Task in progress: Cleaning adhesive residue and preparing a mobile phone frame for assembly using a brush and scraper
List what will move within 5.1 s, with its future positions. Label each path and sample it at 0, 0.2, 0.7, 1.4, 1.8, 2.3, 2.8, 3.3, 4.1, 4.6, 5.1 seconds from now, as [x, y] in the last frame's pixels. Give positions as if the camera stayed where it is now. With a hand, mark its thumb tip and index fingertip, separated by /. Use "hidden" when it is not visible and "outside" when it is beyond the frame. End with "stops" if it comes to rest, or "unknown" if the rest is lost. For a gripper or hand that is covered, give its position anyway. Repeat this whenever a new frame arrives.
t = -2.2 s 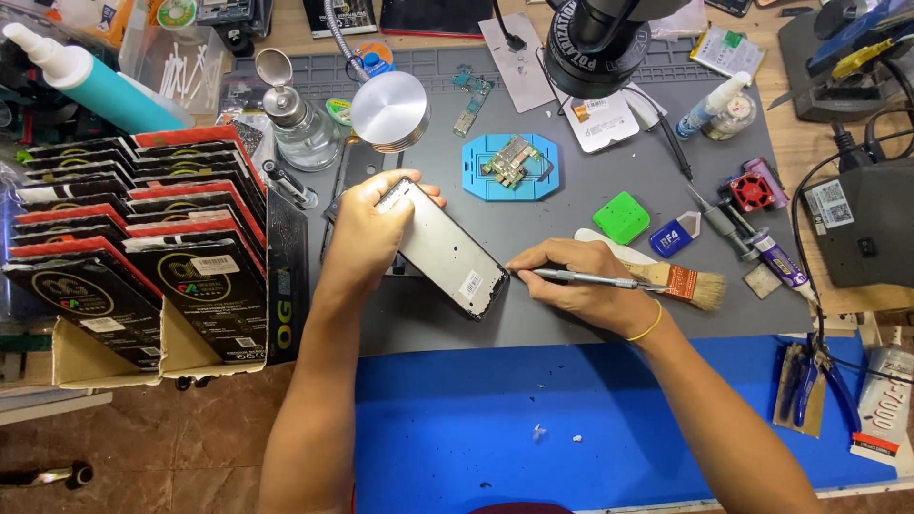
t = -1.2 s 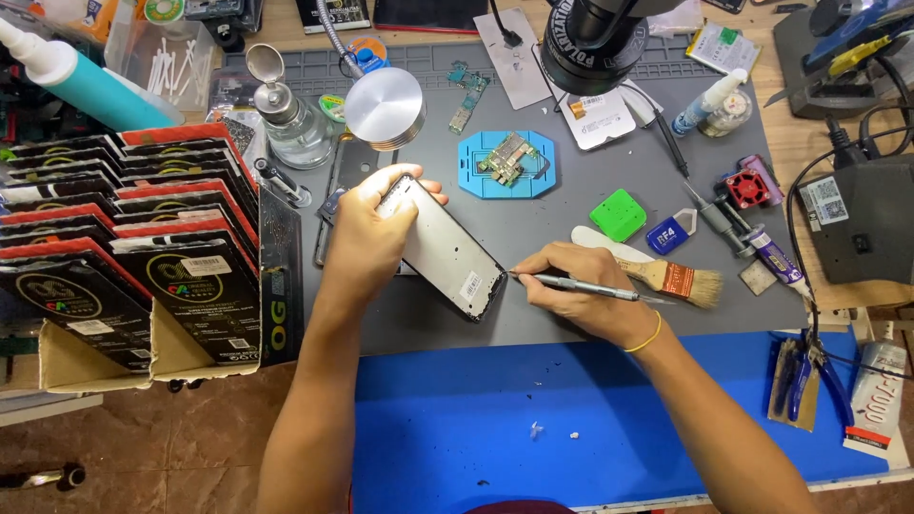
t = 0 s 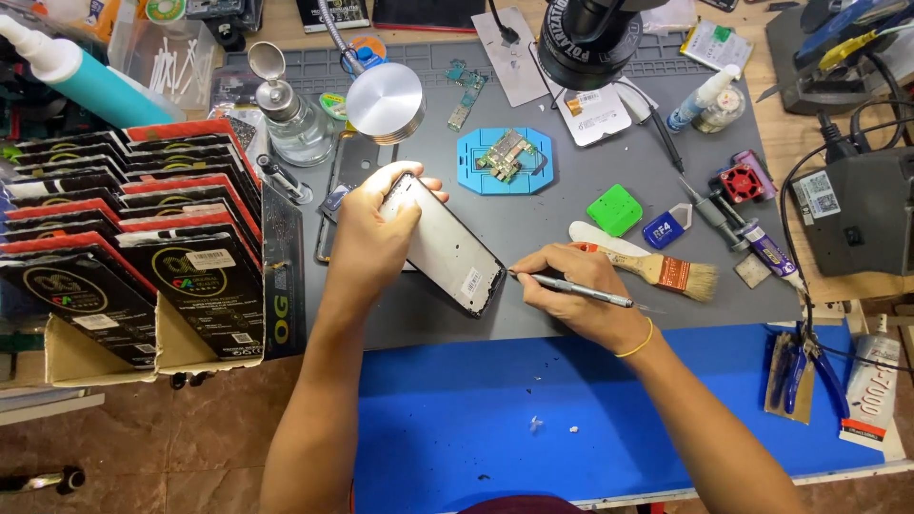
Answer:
silver metal scraper: [578, 290] [578, 290] [577, 286] [576, 286] [574, 288] [583, 284] [565, 249] [571, 259] [582, 279] [579, 279] [608, 323]
left hand: [414, 208]/[432, 170] [418, 209]/[435, 171] [415, 212]/[433, 174] [413, 209]/[430, 174] [414, 198]/[431, 167] [418, 196]/[433, 170] [424, 187]/[441, 160] [423, 188]/[439, 158] [423, 188]/[436, 159] [428, 199]/[443, 166] [414, 213]/[432, 175]
right hand: [519, 275]/[521, 276] [519, 271]/[517, 271] [519, 275]/[522, 273] [518, 270]/[517, 265] [511, 266]/[503, 259] [519, 272]/[518, 271] [502, 243]/[492, 241] [503, 252]/[505, 251] [518, 269]/[519, 268] [518, 270]/[524, 267] [545, 322]/[540, 342]

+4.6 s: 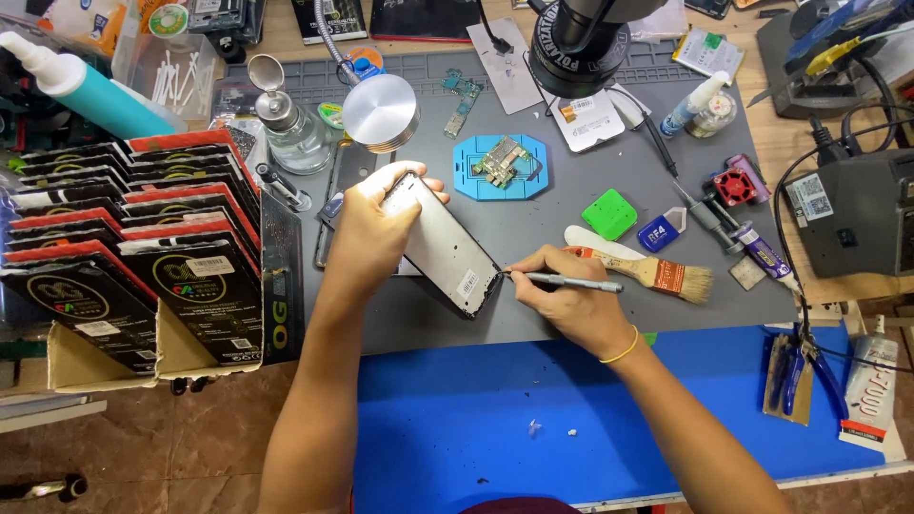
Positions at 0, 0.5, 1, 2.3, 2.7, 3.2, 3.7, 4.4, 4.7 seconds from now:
phone frame with silver backing: [441, 244] [438, 253] [441, 262] [392, 328] [390, 319] [409, 315] [385, 326] [368, 327] [375, 324]
silver metal scraper: [571, 281] [599, 323] [557, 478] stops
wooden brush with red-tipped handle: [640, 270] [640, 270] [635, 267] [542, 352] [539, 396] [603, 336] [572, 313] [495, 275] [535, 324]
used cotton swab: hidden hidden hidden [578, 258] [578, 258] [552, 290] [485, 222] [561, 351] [570, 360]
left hand: [422, 204]/[437, 172] [408, 218]/[426, 180] [408, 230]/[430, 192] [358, 324]/[363, 276] [347, 307]/[355, 263] [369, 304]/[377, 256] [339, 317]/[339, 266] [311, 320]/[304, 268] [320, 312]/[319, 264]
right hand: [513, 273]/[519, 270] [540, 324]/[535, 344] [613, 281]/[630, 257] [527, 370]/[503, 354] [535, 402]/[503, 381] [595, 358]/[574, 323] [556, 323]/[530, 310] [493, 288]/[469, 280] [529, 329]/[506, 318]

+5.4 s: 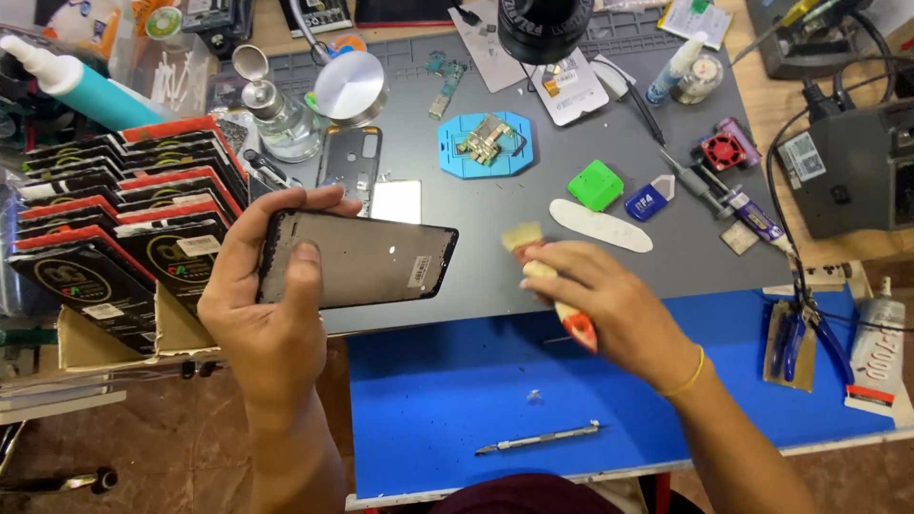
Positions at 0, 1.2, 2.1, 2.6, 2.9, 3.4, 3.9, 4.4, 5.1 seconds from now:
phone frame with silver backing: [357, 260] [435, 252] [436, 249] [434, 247] [435, 247] [440, 247] [447, 251] stops
silver metal scraper: [540, 438] [540, 438] [540, 438] [540, 438] [540, 438] [530, 440] [575, 287] [608, 218] [589, 312]
wooden brush with red-tipped handle: [551, 286] [539, 272] [543, 235] [509, 222] [604, 232] [604, 222] stops
left hand: [307, 246]/[304, 197] [397, 227]/[398, 188] [395, 220]/[396, 183] [390, 222]/[393, 186] [394, 219]/[400, 183] [397, 214]/[403, 188] [407, 219]/[412, 186] stops
right hand: [552, 293]/[526, 285] [522, 278]/[513, 267] [525, 234]/[539, 245] [496, 223]/[521, 240] [584, 238]/[602, 243] [542, 451]/[542, 419] [568, 312]/[568, 297] [578, 212]/[558, 217] [573, 293]/[586, 337]

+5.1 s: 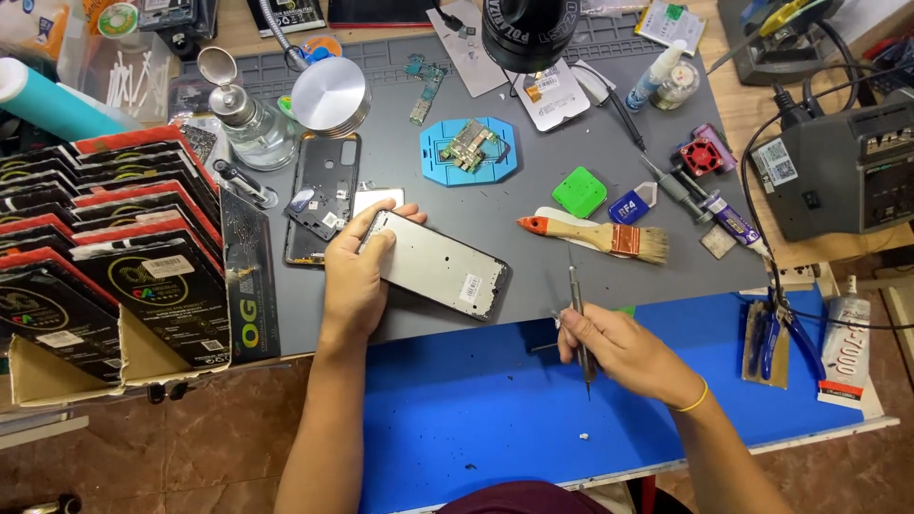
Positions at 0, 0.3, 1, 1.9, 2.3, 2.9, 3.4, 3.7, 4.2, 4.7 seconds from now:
silver metal scraper: [580, 326] [612, 343] [486, 252] [489, 258] [543, 236] [525, 242] [545, 253] [534, 252] [528, 238] [529, 221]
left hand: [393, 238]/[396, 201] [389, 233]/[397, 206] [391, 237]/[395, 201] [394, 236]/[396, 199] [392, 235]/[397, 200] [413, 230]/[438, 194] [435, 218]/[467, 195] stops
right hand: [563, 306]/[576, 348] [593, 338]/[600, 366] [443, 221]/[455, 220] [440, 227]/[442, 231] [493, 209]/[474, 198] [516, 244]/[498, 217] [509, 270]/[502, 265] [488, 288]/[491, 282] [487, 272]/[491, 273] [484, 257]/[486, 255]

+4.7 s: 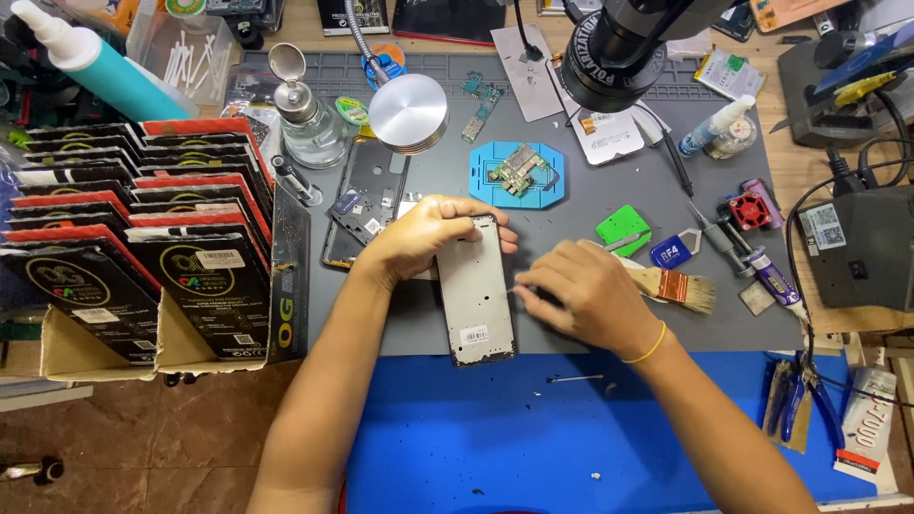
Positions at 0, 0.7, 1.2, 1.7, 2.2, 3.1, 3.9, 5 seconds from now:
phone frame with silver backing: [474, 290] [475, 291] [474, 290] [474, 291] [475, 291] [465, 285] [462, 285] [457, 283]
silver metal scraper: [586, 260] [588, 232] [595, 313] [588, 249] [605, 350] [614, 358] [618, 364] hidden
left hand: [479, 240]/[512, 221] [475, 239]/[504, 218] [479, 241]/[512, 221] [474, 240]/[505, 220] [478, 243]/[510, 221] [434, 246]/[447, 208] [423, 250]/[433, 214] [414, 251]/[417, 215]
right hand: [524, 285]/[526, 283] [529, 239]/[513, 235] [545, 332]/[536, 333] [527, 259]/[514, 254] [548, 364]/[537, 360] [558, 329]/[551, 323] [558, 331]/[552, 325] [547, 356]/[535, 343]

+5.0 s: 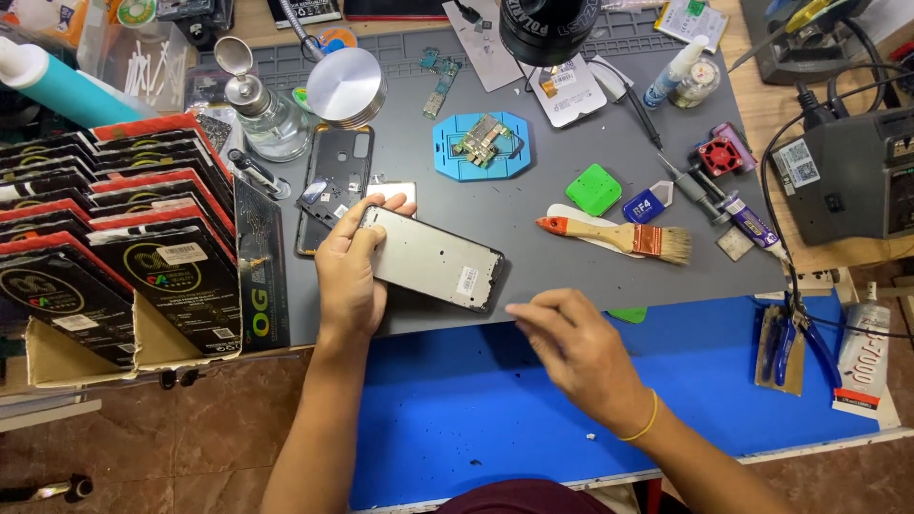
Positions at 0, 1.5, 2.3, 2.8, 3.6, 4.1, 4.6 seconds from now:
phone frame with silver backing: [431, 260] [410, 267] stops
silver metal scraper: hidden [554, 344] [535, 334] [533, 339] [520, 343] stops
left hand: [385, 232]/[384, 196] [363, 261]/[343, 224] [363, 267]/[341, 230] stops
right hand: [523, 321]/[510, 309] [506, 301]/[500, 291] [495, 294]/[492, 278] [496, 291]/[490, 282] [494, 288]/[486, 278] [494, 295]/[485, 272] [497, 295]/[485, 273]

